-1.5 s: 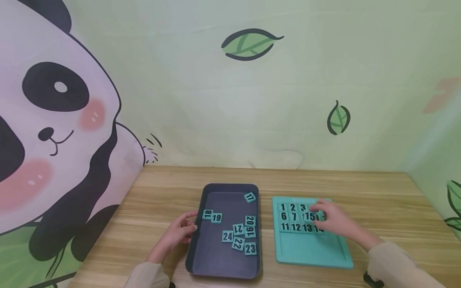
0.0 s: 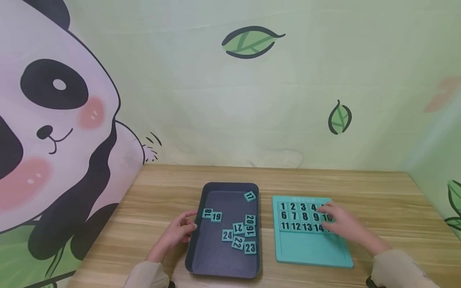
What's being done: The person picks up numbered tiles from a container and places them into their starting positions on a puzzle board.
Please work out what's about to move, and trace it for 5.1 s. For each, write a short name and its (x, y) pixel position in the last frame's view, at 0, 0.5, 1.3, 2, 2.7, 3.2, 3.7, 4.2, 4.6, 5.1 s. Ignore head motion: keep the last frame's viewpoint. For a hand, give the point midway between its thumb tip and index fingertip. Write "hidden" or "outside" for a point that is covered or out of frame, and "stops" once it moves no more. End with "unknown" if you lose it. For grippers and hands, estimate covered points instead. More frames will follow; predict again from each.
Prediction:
teal number tile 16: (250, 230) (250, 230) (250, 230) (250, 230) (250, 230) (245, 236) (244, 236) (252, 225) (274, 220) (289, 234)
right hand: (308, 212) (280, 207) (244, 208) (242, 220) (242, 227) (239, 229) (240, 230) (247, 219) (268, 216) (281, 228)

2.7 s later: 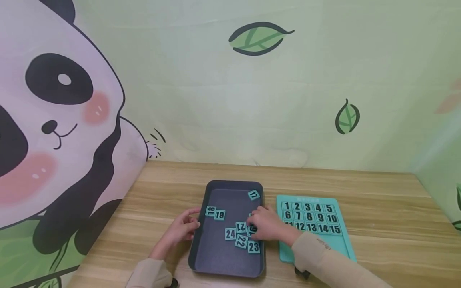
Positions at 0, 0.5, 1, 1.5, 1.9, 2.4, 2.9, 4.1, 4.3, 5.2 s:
teal number tile 16: (253, 230) (248, 235) (247, 235) (255, 225) (278, 220) (293, 234) (290, 236) hidden hidden hidden
right hand: (245, 226) (242, 228) (243, 228) (251, 219) (272, 215) (285, 228) (282, 230) (245, 212) (240, 213) (236, 204)

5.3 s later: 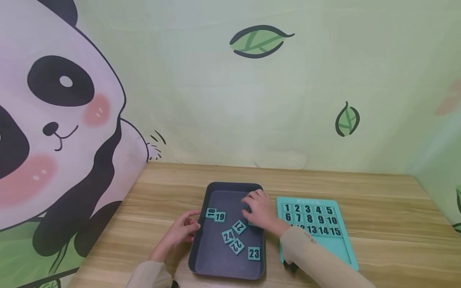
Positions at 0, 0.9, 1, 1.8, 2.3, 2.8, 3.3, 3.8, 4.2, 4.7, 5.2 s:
teal number tile 17: (251, 196) (250, 202) (250, 202) (256, 208) (278, 228) (302, 239) (302, 239) hidden hidden hidden hidden
right hand: (239, 201) (243, 199) (243, 199) (251, 201) (271, 219) (293, 229) (292, 232) (283, 226) (262, 218) (227, 216) (214, 220)

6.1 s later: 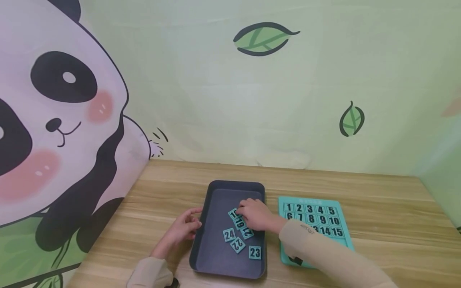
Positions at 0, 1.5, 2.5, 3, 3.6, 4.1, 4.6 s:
teal number tile 18: (234, 214) (262, 214) (317, 239) (316, 240) hidden hidden (316, 241)
right hand: (237, 210) (258, 210) (307, 231) (306, 232) (275, 214) (244, 220) (237, 220)

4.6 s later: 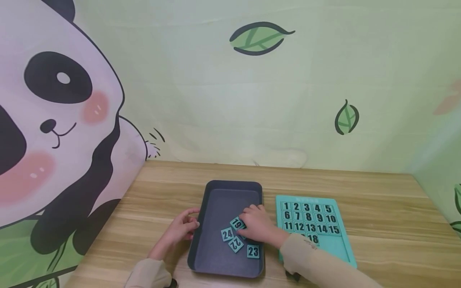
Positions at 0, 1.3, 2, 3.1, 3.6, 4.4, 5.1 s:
teal number tile 19: (237, 223) (239, 222) (287, 217) (326, 240) stops
right hand: (235, 219) (235, 216) (279, 212) (315, 232) (307, 223) (263, 212) (247, 212)

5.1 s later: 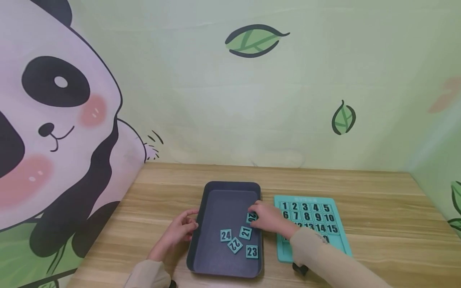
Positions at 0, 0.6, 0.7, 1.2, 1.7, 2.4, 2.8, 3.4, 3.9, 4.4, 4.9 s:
teal number tile 20: (252, 217) (250, 216) (250, 216) (249, 217) (257, 217) (307, 226) (330, 231) (336, 240) stops
right hand: (245, 213) (244, 210) (244, 209) (244, 211) (251, 211) (297, 220) (317, 224) (323, 233) (316, 225) (287, 218) (256, 222)

